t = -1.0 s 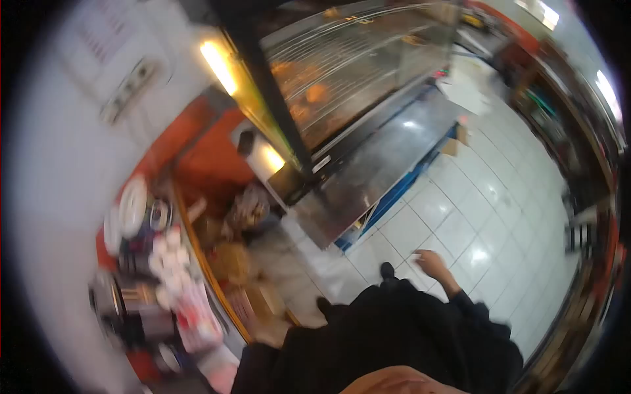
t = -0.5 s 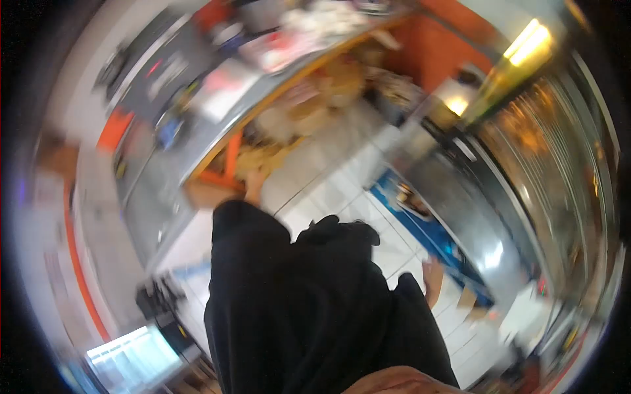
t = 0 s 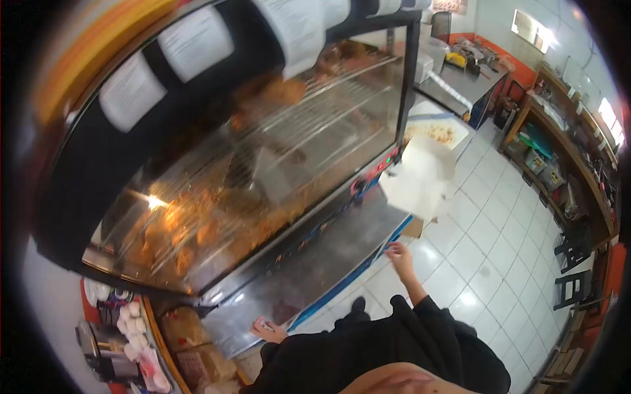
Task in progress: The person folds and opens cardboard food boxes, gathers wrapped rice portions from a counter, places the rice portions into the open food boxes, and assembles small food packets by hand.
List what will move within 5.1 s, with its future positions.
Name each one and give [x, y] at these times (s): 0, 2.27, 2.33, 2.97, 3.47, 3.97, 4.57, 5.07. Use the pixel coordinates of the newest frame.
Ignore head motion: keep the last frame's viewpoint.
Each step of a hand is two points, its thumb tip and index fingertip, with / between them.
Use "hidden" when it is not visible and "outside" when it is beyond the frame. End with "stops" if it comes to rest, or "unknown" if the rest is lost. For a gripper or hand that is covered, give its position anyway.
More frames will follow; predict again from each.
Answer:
red and white cardboard food box: hidden hidden hidden hidden [490, 144] [447, 162] [439, 204] [444, 208]

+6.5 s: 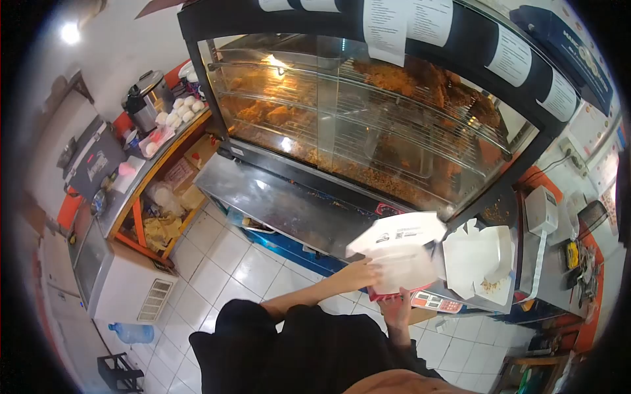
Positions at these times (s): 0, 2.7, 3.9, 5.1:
red and white cardboard food box: [399, 258] [409, 240] stops
red and white cardboard food box: hidden hidden [318, 265] [262, 198]
left hand: [370, 283]/[383, 279] [586, 173]/[617, 194] [294, 281]/[285, 251] [251, 196]/[262, 194]
right hand: [395, 288]/[393, 280] [596, 137]/[583, 112] [355, 255]/[376, 216] [263, 226]/[274, 192]

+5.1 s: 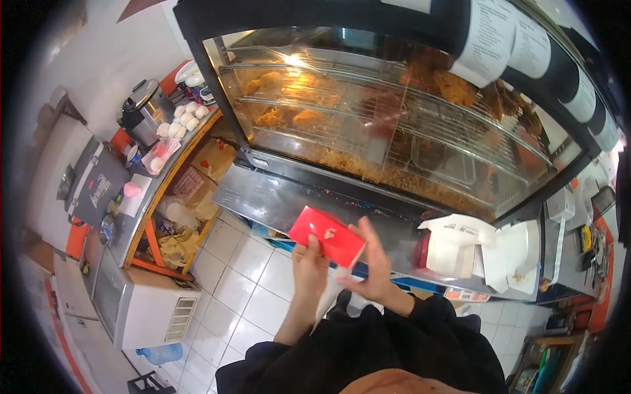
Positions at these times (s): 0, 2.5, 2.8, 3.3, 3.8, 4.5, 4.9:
red and white cardboard food box: [327, 237] [377, 223] stops
red and white cardboard food box: hidden [494, 301] [480, 314] [440, 337] [389, 344] [312, 368] [322, 383]
red and white cardboard food box: hidden [514, 322] hidden hidden hidden [263, 383] [278, 382]
left hand: [313, 236]/[324, 230] [467, 273]/[482, 257] [451, 304]/[451, 304] [435, 366]/[428, 351] [360, 353]/[359, 338] [304, 344]/[297, 344] [310, 358]/[303, 359]
right hand: [340, 274]/[352, 237] [522, 333]/[526, 327] [515, 318]/[532, 315] [415, 377]/[452, 312] [384, 357]/[408, 313] outside/[262, 390] [356, 361]/[377, 346]

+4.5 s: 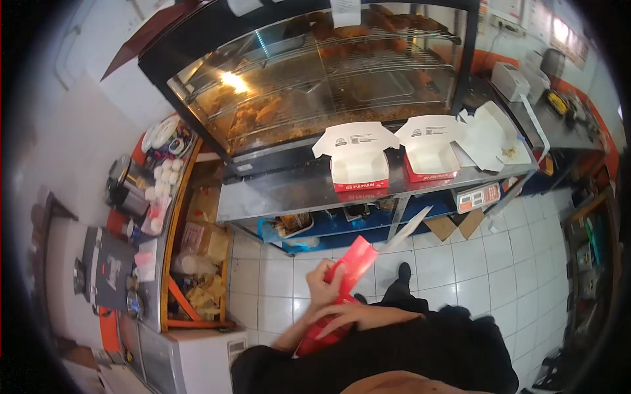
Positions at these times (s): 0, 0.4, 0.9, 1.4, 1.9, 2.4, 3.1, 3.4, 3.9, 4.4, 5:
red and white cardboard food box: [355, 262] [370, 266] [353, 236] [302, 192] [272, 233] [256, 253] [289, 193] [289, 196] [296, 171] stops
red and white cardboard food box: [325, 330] [337, 315] [337, 288] [350, 262] [350, 277] [334, 289] [288, 336] [243, 320] [310, 328] [351, 260] [331, 229]
left hand: [341, 263]/[337, 268] [352, 270]/[348, 276] [337, 235]/[322, 213] [295, 217]/[290, 202] [261, 241]/[266, 231] [263, 249]/[260, 246] [295, 305]/[302, 310] [210, 304]/[215, 314] [325, 311]/[320, 320] [351, 272]/[339, 263] [288, 244]/[266, 237]
right hand: [345, 339]/[326, 333] [393, 246]/[400, 219] [365, 260]/[347, 224] [337, 190]/[313, 168] [297, 232]/[276, 224] [278, 258]/[244, 242] [293, 207]/[310, 195] [283, 228]/[288, 225] [322, 236]/[318, 239] [359, 268]/[356, 256] [351, 205]/[346, 180]

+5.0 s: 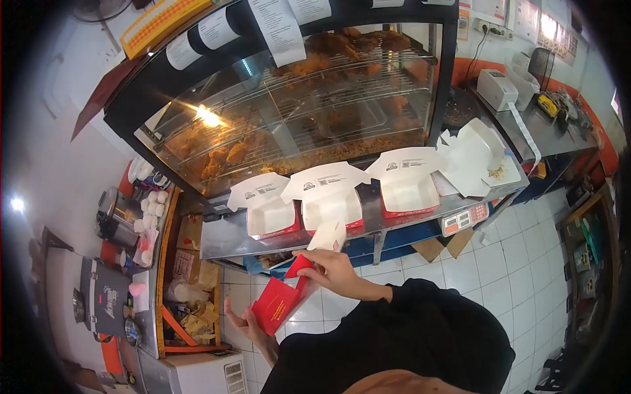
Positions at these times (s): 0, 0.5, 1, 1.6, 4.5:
red and white cardboard food box: [286, 294] [303, 299] [242, 307] [229, 313] hidden
left hand: [249, 306]/[231, 297] [265, 305]/[253, 296] [201, 335]/[197, 321] [186, 327]/[193, 315] outside
right hand: [303, 272]/[297, 249] [301, 311]/[267, 291] [247, 316]/[220, 294] [220, 339]/[197, 328] unknown

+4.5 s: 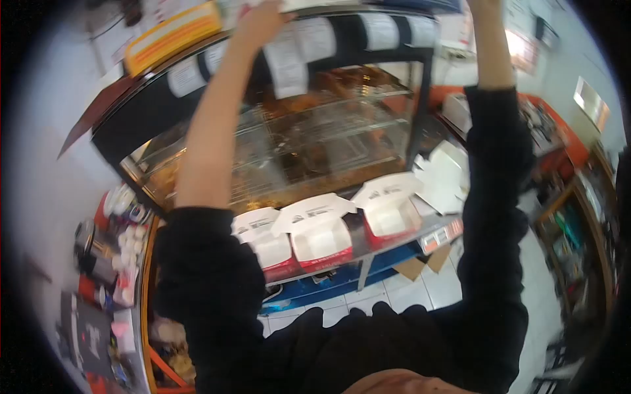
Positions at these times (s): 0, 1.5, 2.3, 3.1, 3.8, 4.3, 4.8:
red and white cardboard food box: hidden [434, 372] [446, 337] [380, 286] [393, 211] [392, 206] [392, 206]
left hand: [290, 16]/[280, 8] [464, 386]/[463, 377] [483, 354]/[482, 342] [380, 291]/[391, 281] [378, 210]/[383, 192] [297, 8]/[289, 3] unknown
right hand: outside outside/[475, 379] [488, 382]/[513, 357] [400, 309]/[396, 290] [418, 217]/[429, 216] [440, 229]/[445, 223] unknown

